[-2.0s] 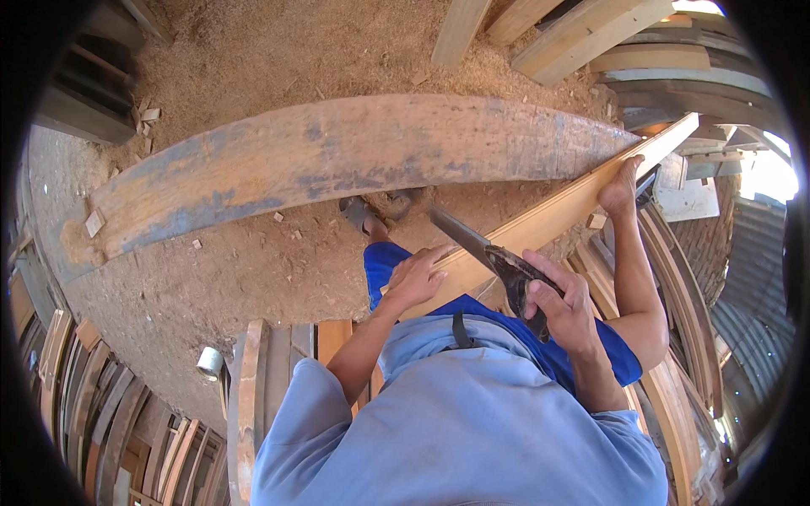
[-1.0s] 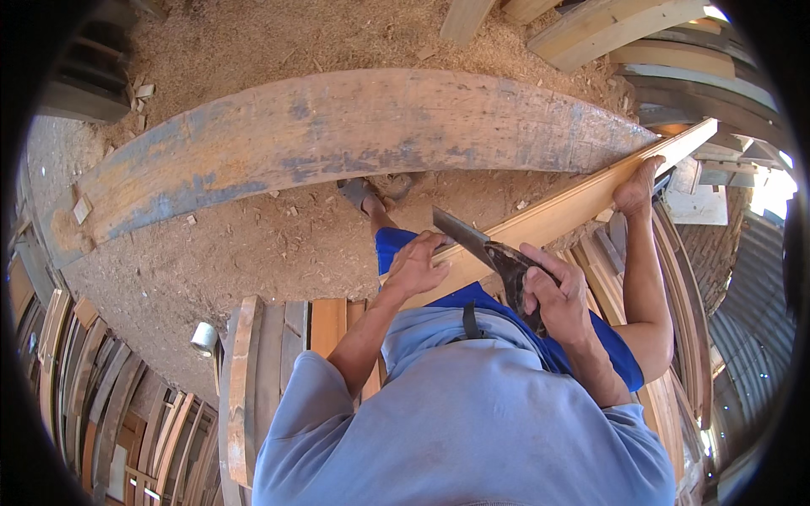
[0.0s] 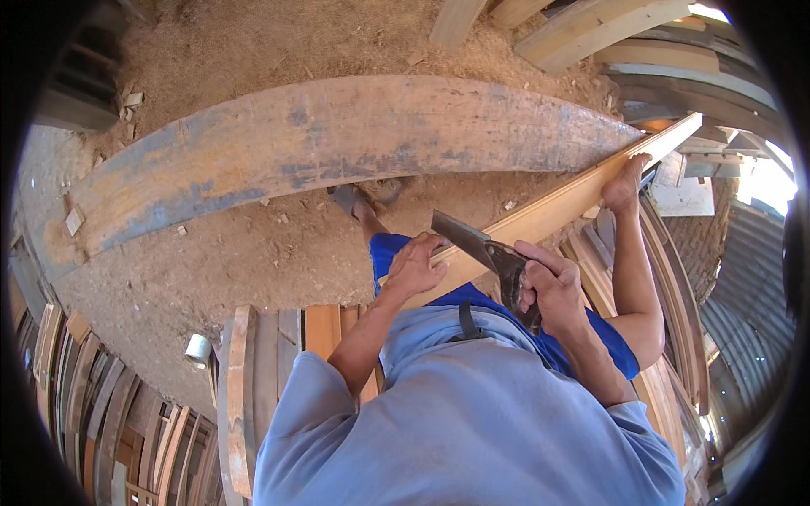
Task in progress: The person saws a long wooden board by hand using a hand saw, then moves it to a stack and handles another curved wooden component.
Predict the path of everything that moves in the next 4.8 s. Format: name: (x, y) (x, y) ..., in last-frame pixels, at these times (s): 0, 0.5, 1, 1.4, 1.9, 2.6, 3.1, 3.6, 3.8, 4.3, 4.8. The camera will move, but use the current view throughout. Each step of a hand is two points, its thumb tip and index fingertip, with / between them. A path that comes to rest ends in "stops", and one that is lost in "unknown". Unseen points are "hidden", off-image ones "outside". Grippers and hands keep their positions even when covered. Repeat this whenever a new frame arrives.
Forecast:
hand saw with dark handle: (489, 253) (471, 244) (470, 242) (465, 239) (475, 245) (466, 237) (459, 232) (462, 233) (490, 256) (494, 264) (494, 265)
left hand: (445, 263)/(443, 242) (443, 261)/(445, 243) (440, 251)/(445, 243) (442, 251)/(446, 243) (441, 252)/(446, 244) (443, 250)/(447, 240) (441, 248)/(444, 240) stops
right hand: (526, 261)/(513, 248) (504, 249)/(496, 236) (505, 247)/(496, 236) (497, 245)/(490, 233) (508, 250)/(499, 239) (492, 245)/(482, 236) (487, 232)/(477, 224) (486, 230)/(474, 229) (525, 264)/(512, 257) (526, 276)/(518, 257) (531, 280)/(521, 260)

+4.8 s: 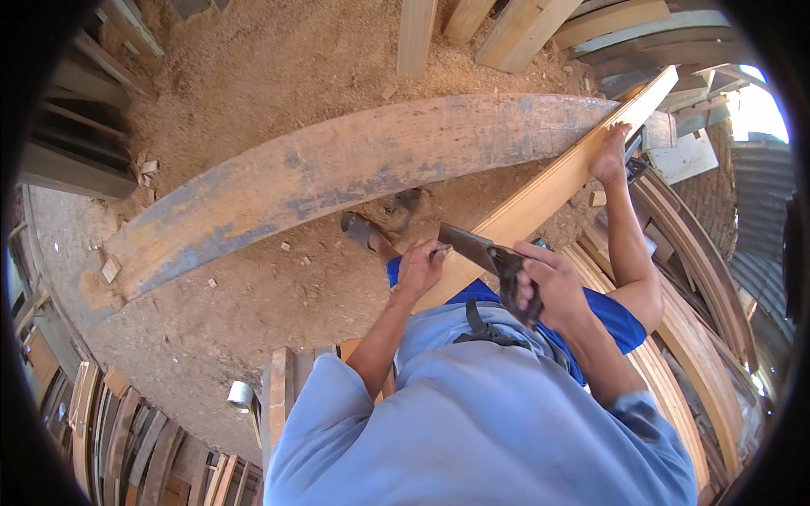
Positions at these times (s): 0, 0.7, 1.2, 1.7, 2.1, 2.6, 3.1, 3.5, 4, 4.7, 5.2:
hand saw with dark handle: (489, 256) (459, 232) (459, 232) (465, 244) (457, 235) (586, 235) (608, 255) (625, 181) (548, 101) (422, 71) (482, 40)
long grooved wooden board: (549, 191) (561, 188) (559, 189) (554, 186) (555, 186) (542, 192) (535, 165) (547, 149) (510, 166) (550, 143) (552, 133)
left hand: (442, 254)/(443, 248) (445, 246)/(446, 242) (444, 246)/(444, 242) (439, 247)/(437, 245) (442, 244)/(440, 241) (441, 258)/(423, 233) (402, 224)/(392, 190) (367, 208)/(367, 190) (367, 231)/(367, 211) (356, 223)/(358, 214) (311, 221)/(311, 209)
right hand: (525, 262)/(515, 247) (477, 231)/(473, 221) (476, 224)/(467, 218) (490, 251)/(480, 237) (477, 242)/(466, 232) (621, 325)/(623, 288) (628, 343)/(632, 313) (650, 260)/(645, 232) (549, 141)/(539, 130) (481, 122)/(468, 117) (506, 105)/(500, 95)

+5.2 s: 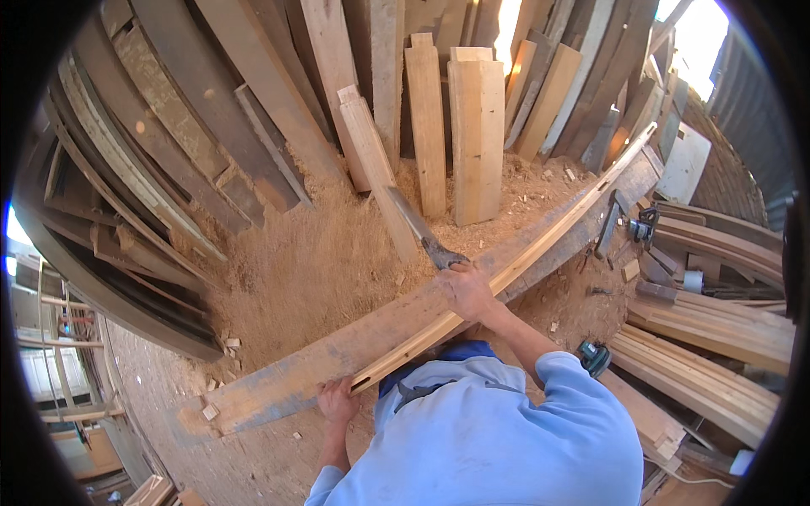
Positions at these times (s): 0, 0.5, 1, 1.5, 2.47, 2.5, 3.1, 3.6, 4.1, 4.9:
hand saw with dark handle: (425, 235) (589, 242) (595, 226) (593, 215) stops
long grooved wooden board: (516, 269) (514, 254) (553, 227) (513, 258) (490, 302) (491, 302) (488, 294) (374, 280) (273, 216) (301, 237)
left hand: (354, 390)/(352, 382) (362, 395)/(350, 383) (494, 313)/(489, 291) (427, 342)/(423, 323) (402, 396)/(374, 409) (401, 398)/(376, 416) (384, 369)/(381, 366) (264, 288)/(212, 273) (213, 120)/(149, 139) (188, 167)/(162, 169)
right hand: (446, 286)/(440, 281) (560, 254)/(562, 243) (562, 257)/(566, 249) (576, 228)/(580, 225) (560, 217)/(560, 224) (559, 217)/(560, 224) (559, 213)/(558, 217) (523, 177)/(514, 179) (512, 175)/(500, 180) (499, 183)/(494, 180)

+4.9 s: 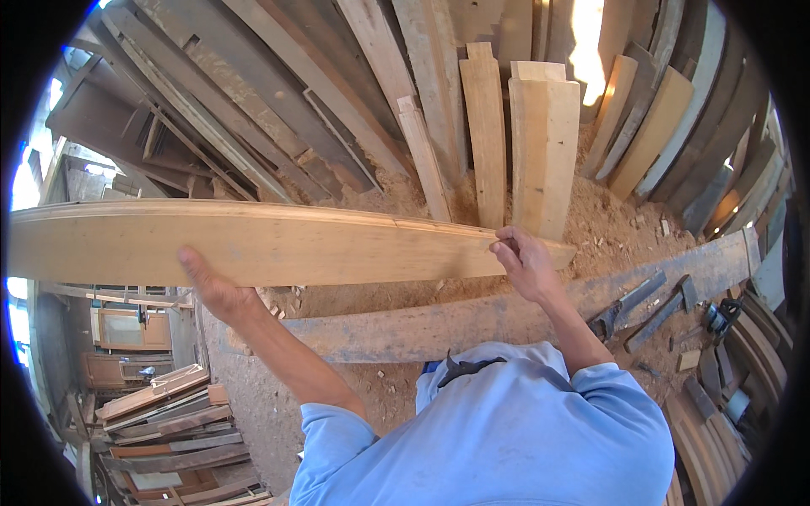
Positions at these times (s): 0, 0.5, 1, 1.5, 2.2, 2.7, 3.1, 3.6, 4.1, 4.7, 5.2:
long grooved wooden board: (316, 245) (318, 255) (325, 266) (540, 24) (589, 60) stops
left hand: (182, 252)/(184, 230) (178, 262)/(180, 235) (118, 308)/(113, 260) (523, 93)/(482, 48) (449, 351)/(445, 349) (441, 320)/(444, 302) (425, 335)/(441, 300) (425, 338)/(448, 299) (463, 398)/(464, 392) (462, 483)/(473, 480) outside
right hand: (499, 245)/(502, 238) (492, 252)/(500, 229) (476, 279)/(481, 243) (596, 125)/(607, 100) (604, 118)/(611, 111) (531, 341)/(535, 338) (479, 418)/(479, 422) (444, 462)/(441, 459) outside outside outside

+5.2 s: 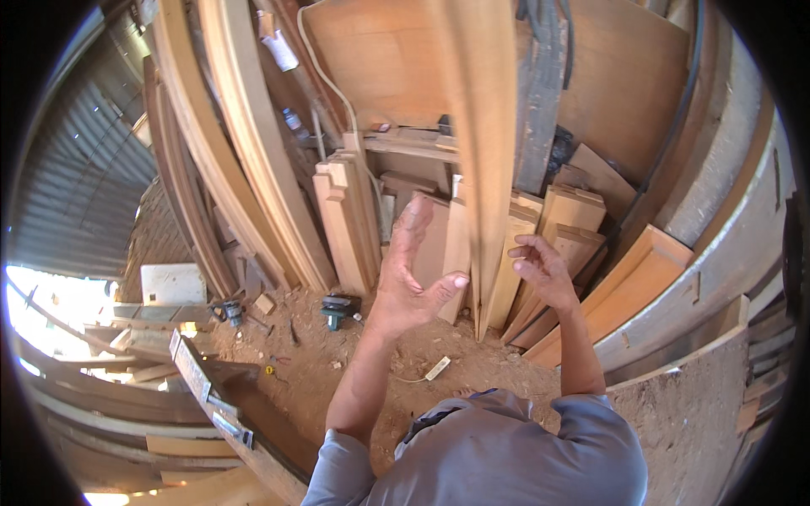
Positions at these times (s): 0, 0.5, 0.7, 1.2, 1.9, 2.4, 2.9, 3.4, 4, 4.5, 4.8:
hand saw with dark handle: (232, 428) (232, 428) (232, 428) (232, 428) (232, 428) (232, 428) (232, 428) (231, 435) (234, 428) (202, 459) (216, 492)
long wooden board with mortise slot: (486, 152) (176, 356) outside outside outside outside outside (322, 497) (302, 485) (291, 491) outside
left hand: (464, 273)/(421, 203) (266, 404)/(266, 374) outside/(260, 484) unknown
right hand: (513, 265)/(518, 242) (416, 359)/(404, 335) (412, 415)/(395, 404) outside outside (310, 499)/(311, 499) (304, 490)/(305, 496) (264, 445)/(251, 450) (263, 440)/(255, 440) (216, 468)/(216, 463) (218, 493)/(222, 492)

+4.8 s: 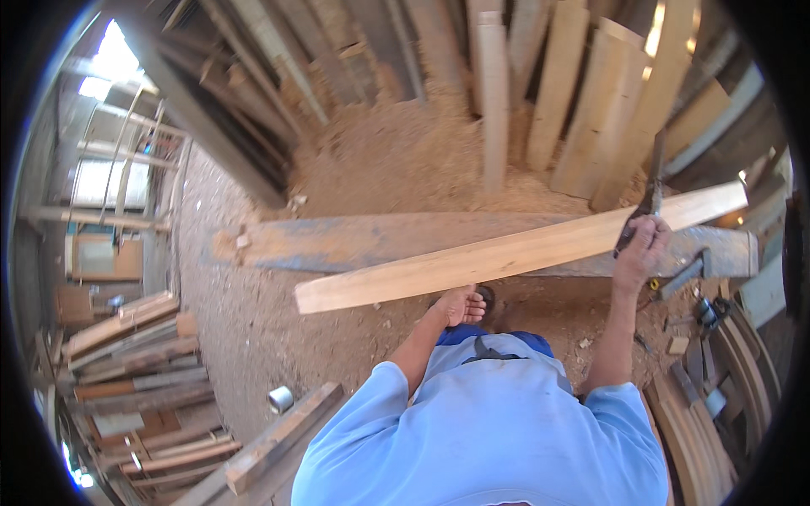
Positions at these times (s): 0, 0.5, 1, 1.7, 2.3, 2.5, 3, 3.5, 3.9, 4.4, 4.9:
hand saw with dark handle: (651, 196) (571, 196) (542, 364) (587, 315) (428, 295) (429, 320) (450, 322) (457, 335) stops
long wooden board with mortise slot: (513, 254) (500, 258) (530, 254) (519, 275) (535, 294) (545, 300) (548, 313) stops
left hand: (466, 279)/(477, 296) (348, 293)/(328, 268) (368, 302)/(359, 279) (402, 309)/(397, 286) (424, 337)/(415, 318) (436, 347)/(428, 325) (451, 360)/(444, 342) (447, 355)/(453, 338) stops
right hand: (648, 220)/(643, 217) (569, 234)/(567, 212) (505, 353)/(513, 361) (505, 397)/(545, 370) (437, 333)/(446, 309) (442, 353)/(446, 329) (460, 343)/(460, 327) (467, 344)/(476, 335) (467, 339)/(475, 333) stops

